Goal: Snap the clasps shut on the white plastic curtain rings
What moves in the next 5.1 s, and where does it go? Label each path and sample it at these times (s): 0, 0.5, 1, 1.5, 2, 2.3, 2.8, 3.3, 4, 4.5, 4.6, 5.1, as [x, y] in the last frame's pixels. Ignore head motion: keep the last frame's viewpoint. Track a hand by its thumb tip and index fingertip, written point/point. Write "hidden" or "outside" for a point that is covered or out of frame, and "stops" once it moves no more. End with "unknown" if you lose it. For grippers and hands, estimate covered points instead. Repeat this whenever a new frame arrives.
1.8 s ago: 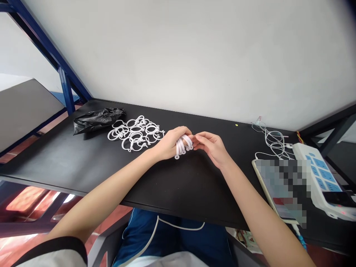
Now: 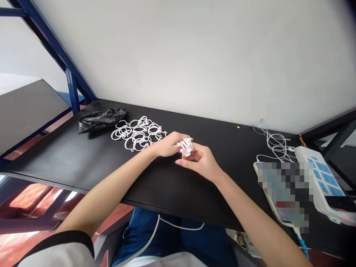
small bunch of white curtain rings: [186, 147] [186, 145] [188, 146] [186, 144] [196, 138] [210, 131] [202, 135] [210, 132] [200, 134] hidden hidden hidden
large pile of white curtain rings: [139, 133] [139, 133] [139, 133] [139, 133] [139, 133] [139, 133] [141, 135] [178, 140] [190, 144] stops
left hand: [187, 146]/[181, 149] [187, 147]/[194, 150] [188, 148]/[187, 150] [192, 143]/[180, 155] [190, 141]/[190, 139] [153, 118]/[153, 115] [151, 134]/[148, 120] [190, 147]/[187, 128] [184, 139]/[183, 131] [183, 137]/[183, 135] stops
right hand: [178, 164]/[182, 157] [183, 155]/[180, 154] [184, 151]/[181, 156] [185, 153]/[179, 158] [190, 142]/[188, 144] [201, 133]/[199, 135] [197, 136]/[192, 140] [202, 137]/[205, 144] [205, 135]/[198, 133] [204, 137]/[202, 138] [218, 141]/[219, 137] [263, 185]/[286, 182]

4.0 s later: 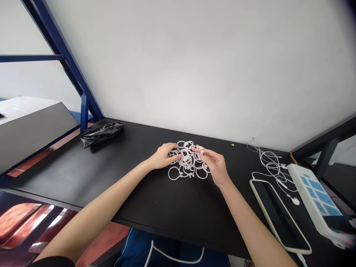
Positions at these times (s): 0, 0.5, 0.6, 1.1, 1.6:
right hand: [199, 153]/[194, 151] [199, 155]/[198, 156] [211, 159]/[212, 155] [256, 202]/[278, 199] [276, 211]/[289, 202]

